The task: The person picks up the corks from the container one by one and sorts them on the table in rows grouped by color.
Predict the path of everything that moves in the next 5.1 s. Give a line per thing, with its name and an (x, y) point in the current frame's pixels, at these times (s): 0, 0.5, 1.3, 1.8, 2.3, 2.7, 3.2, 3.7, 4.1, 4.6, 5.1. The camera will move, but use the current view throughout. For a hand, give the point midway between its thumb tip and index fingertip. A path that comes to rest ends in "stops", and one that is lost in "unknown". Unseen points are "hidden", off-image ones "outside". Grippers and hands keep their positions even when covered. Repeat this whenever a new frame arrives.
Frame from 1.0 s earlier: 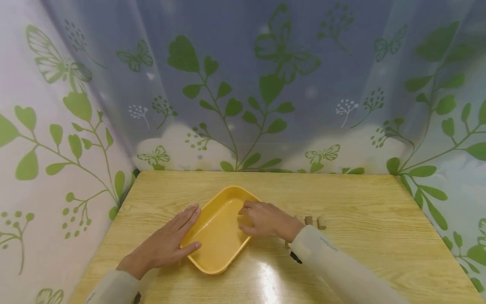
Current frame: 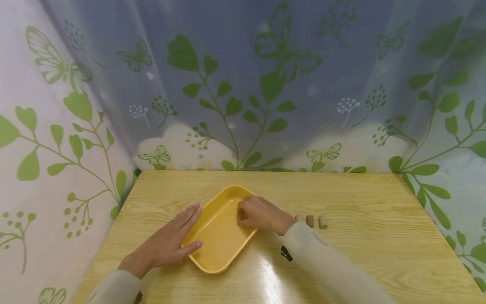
brown cork: (241, 215) (233, 216) (279, 217) (313, 224) (324, 234) (327, 239) stops
right hand: (241, 217) (233, 213) (278, 215) (310, 222) (321, 231) (323, 235) stops

